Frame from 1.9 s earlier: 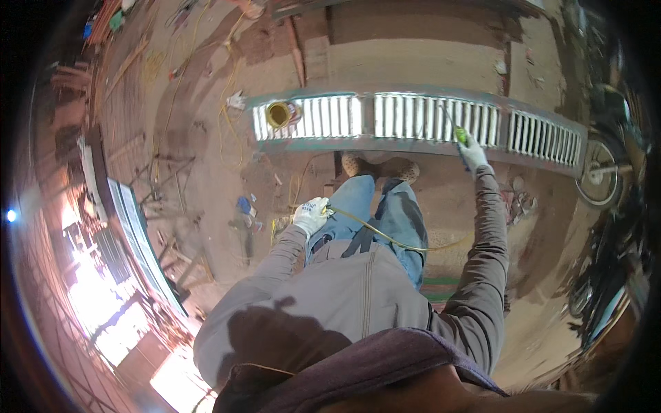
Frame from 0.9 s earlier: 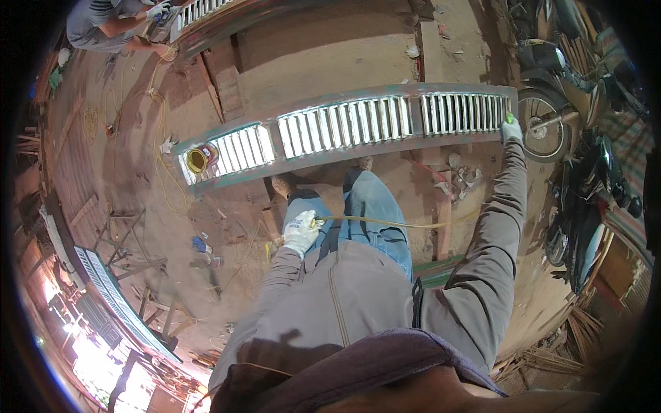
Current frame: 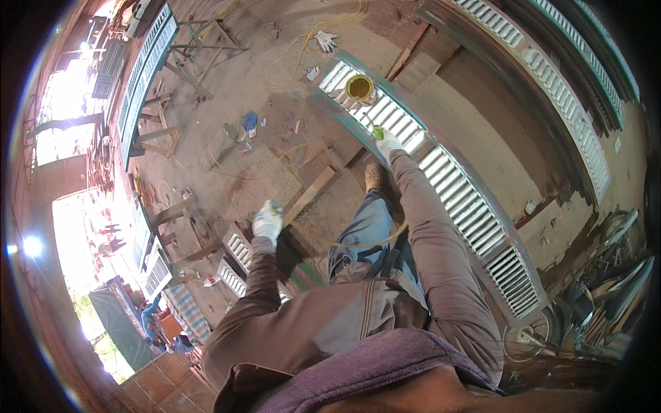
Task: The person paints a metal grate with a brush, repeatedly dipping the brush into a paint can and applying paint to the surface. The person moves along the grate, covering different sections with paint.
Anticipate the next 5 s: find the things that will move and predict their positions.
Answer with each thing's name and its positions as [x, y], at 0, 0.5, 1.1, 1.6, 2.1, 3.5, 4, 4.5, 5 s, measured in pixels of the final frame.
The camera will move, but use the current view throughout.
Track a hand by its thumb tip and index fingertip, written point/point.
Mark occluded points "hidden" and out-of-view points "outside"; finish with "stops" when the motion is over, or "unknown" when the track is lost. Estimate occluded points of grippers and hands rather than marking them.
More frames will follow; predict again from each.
red can of yellow paint: [360, 90] [360, 90] [360, 90] [395, 142] [488, 263] [510, 282] stops
yellow-handled putty knife: [282, 176] [257, 157] [371, 169] [429, 242] [453, 329] [492, 337] [504, 322] [501, 298] [505, 316]
wooden stir stick: hidden hidden [352, 104] [373, 147] [472, 259] [499, 275] [505, 281] [508, 296] [506, 286]
green air blow gun: [378, 132] [330, 166] [282, 160] stops
yellow air hose: [367, 245] [281, 198] [273, 135] hidden hidden hidden hidden hidden hidden
left hand: [278, 208]/[274, 207] [260, 153]/[260, 146] [346, 101]/[349, 102] [376, 137]/[376, 132] [480, 251]/[484, 243] [500, 274]/[500, 272] [506, 275]/[504, 272] [504, 294]/[505, 290] [505, 283]/[506, 280]
right hand: [374, 138]/[379, 131] [316, 168]/[323, 164] [370, 161]/[371, 161] [435, 244]/[434, 243] [456, 331]/[459, 329] [487, 337]/[494, 332] [497, 322]/[503, 315] [494, 296]/[502, 288] [496, 317]/[504, 310]

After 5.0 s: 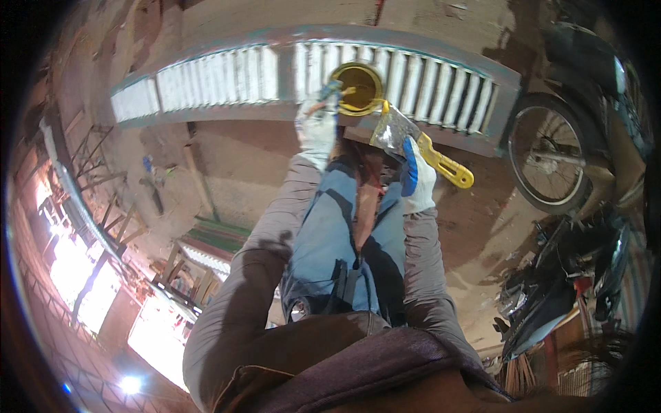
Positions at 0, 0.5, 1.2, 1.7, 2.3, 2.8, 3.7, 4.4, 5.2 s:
yellow-handled putty knife: [421, 147] [514, 114] [512, 112] [504, 130] [499, 142] [490, 163] [512, 135] [530, 133] [480, 179]
left hand: [335, 96]/[335, 89] [345, 136]/[310, 132] [384, 105]/[370, 117] [375, 107]/[374, 120] [380, 104]/[371, 123] [379, 101]/[381, 111] [380, 100]/[382, 113] [379, 100]/[380, 112] [384, 96]/[392, 109]
right hand: [404, 158]/[405, 137] [513, 109]/[514, 95] [511, 105]/[505, 93] [503, 126]/[499, 115] [494, 137]/[493, 127] [490, 156]/[489, 144] [511, 122]/[510, 110] [524, 124]/[520, 110] [477, 168]/[480, 157]

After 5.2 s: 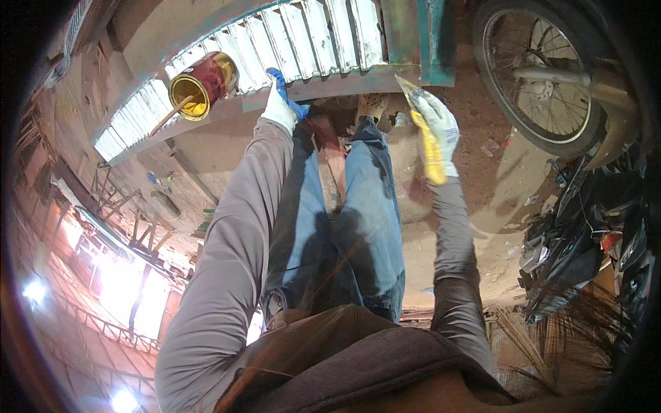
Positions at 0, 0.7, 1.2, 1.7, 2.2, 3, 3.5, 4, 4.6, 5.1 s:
yellow-handled putty knife: [422, 126] [399, 108] [423, 109] [341, 168] [345, 126] [293, 132] [328, 121] [395, 127] [392, 137] [379, 144]
left hand: [270, 65]/[298, 70] [299, 111]/[297, 106] [300, 184]/[300, 175] [218, 118]/[198, 113] [182, 88]/[178, 80] [181, 98]/[179, 88] [175, 105]/[172, 94] [183, 99]/[181, 89] [176, 99]/[179, 90] [184, 100]/[184, 89]
right hand: [416, 112]/[416, 96] [404, 101]/[408, 87] [411, 93]/[415, 84] [344, 153]/[337, 142] [348, 110]/[340, 99] [301, 119]/[301, 106] [339, 108]/[336, 97] [372, 116]/[377, 116] [392, 130]/[387, 124] [376, 144]/[393, 125]

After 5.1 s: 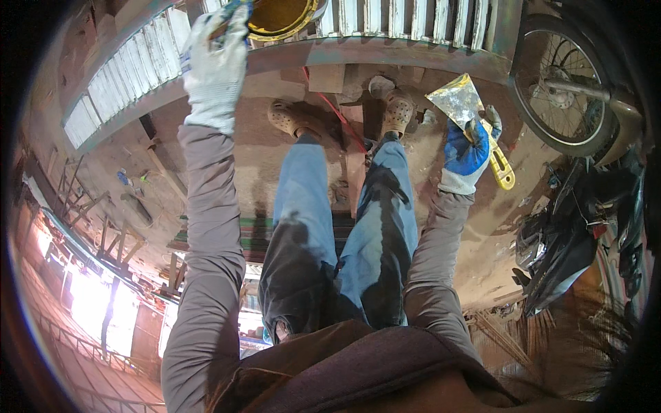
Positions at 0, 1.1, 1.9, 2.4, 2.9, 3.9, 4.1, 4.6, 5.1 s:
red can of yellow paint: [281, 15] [281, 15] [281, 15] [281, 15] [279, 1] [171, 33] stops
yellow-handled putty knife: [477, 127] [383, 66] [357, 61] [485, 118] [424, 101] [352, 103] [429, 111] [437, 122] [406, 111]
wooden stir stick: [224, 25] [117, 104] [205, 100] [224, 42] [237, 29] [174, 42] stops
left hand: [238, 15]/[235, 8] [164, 57]/[191, 39] [262, 106]/[261, 81] [248, 28]/[222, 16] [247, 24]/[251, 18] [272, 117]/[282, 114] [311, 187]/[305, 177] [322, 197]/[320, 192] [325, 195]/[321, 190]
right hand: [479, 126]/[491, 110] [359, 85]/[357, 51] [329, 57]/[326, 34] [480, 106]/[487, 92] [428, 89]/[430, 77] [358, 91]/[352, 77] [428, 94]/[423, 81] [436, 110]/[428, 98] [407, 97]/[399, 86]

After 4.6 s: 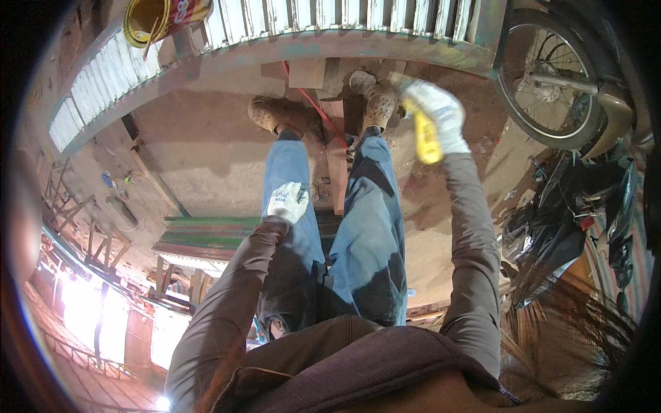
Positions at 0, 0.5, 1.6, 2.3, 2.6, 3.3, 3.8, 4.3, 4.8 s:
yellow-handled putty knife: [417, 116] [386, 105] [263, 95] [333, 112] [398, 81] [273, 86] [334, 88] [277, 114] [276, 137]
left hand: [303, 194]/[301, 189] [306, 192]/[302, 187] [301, 192]/[297, 188] [307, 192]/[303, 188] [306, 187]/[303, 181] [287, 188]/[286, 182] [282, 186]/[281, 179] [281, 185]/[285, 176] [259, 163]/[258, 155]
right hand: [417, 104]/[409, 91] [387, 91]/[379, 80] [270, 83]/[268, 65] [332, 99]/[319, 86] [395, 71]/[397, 55] [270, 64]/[278, 55] [333, 68]/[325, 51] [279, 97]/[262, 84] [275, 120]/[262, 106]

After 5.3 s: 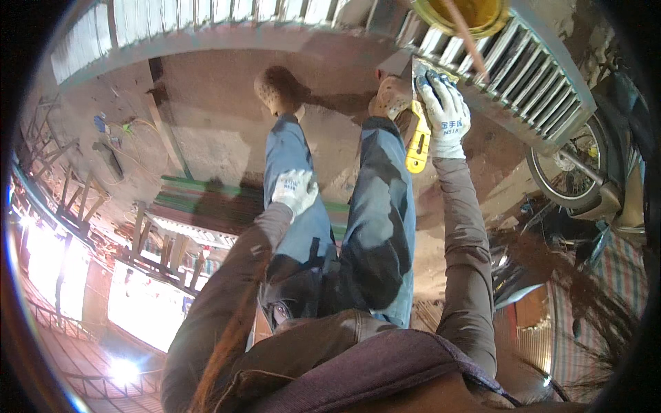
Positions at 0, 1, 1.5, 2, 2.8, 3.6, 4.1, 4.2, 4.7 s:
yellow-handled putty knife: [422, 114] [355, 127] [361, 117] [368, 124] [352, 114] [390, 112] [384, 90] [381, 99] [397, 116]
left hand: [312, 187]/[308, 178] [282, 186]/[281, 181] [285, 187]/[284, 181] [284, 184]/[283, 180] stops
right hand: [426, 100]/[421, 83] [360, 111]/[357, 93] [373, 98]/[374, 79] [375, 100]/[369, 84] [357, 93]/[355, 75] [397, 95]/[409, 80] [395, 82]/[407, 66] [391, 94]/[400, 75] [406, 99]/[411, 80]

